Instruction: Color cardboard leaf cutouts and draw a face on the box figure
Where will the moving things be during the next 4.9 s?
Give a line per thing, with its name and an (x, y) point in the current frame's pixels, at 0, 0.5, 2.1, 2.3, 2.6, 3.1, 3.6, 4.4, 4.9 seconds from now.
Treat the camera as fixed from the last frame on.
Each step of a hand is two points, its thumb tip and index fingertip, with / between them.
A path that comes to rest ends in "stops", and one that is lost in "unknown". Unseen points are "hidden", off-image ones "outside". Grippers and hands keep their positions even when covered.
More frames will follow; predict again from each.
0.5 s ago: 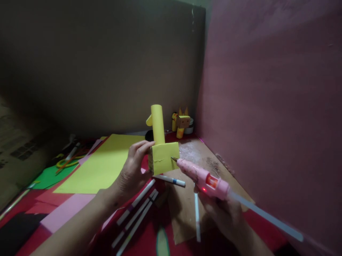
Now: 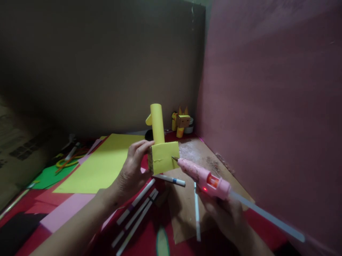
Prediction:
pink hot glue gun: (208, 181) (210, 180) (210, 180) (209, 182) (209, 181) (212, 180) (207, 183) (216, 184) (218, 176)
left hand: (155, 161)/(156, 142) (155, 161)/(156, 143) (156, 161)/(156, 143) (156, 161)/(157, 143) (156, 161)/(157, 143) (155, 161)/(156, 143) (158, 162)/(158, 144) (158, 163)/(159, 144) (160, 167)/(150, 143)
right hand: (199, 191)/(188, 165) (202, 193)/(192, 166) (202, 193)/(193, 166) (201, 192)/(191, 166) (200, 193)/(191, 166) (201, 192)/(194, 165) (198, 194)/(188, 167) (204, 191)/(193, 163) (228, 183)/(218, 169)

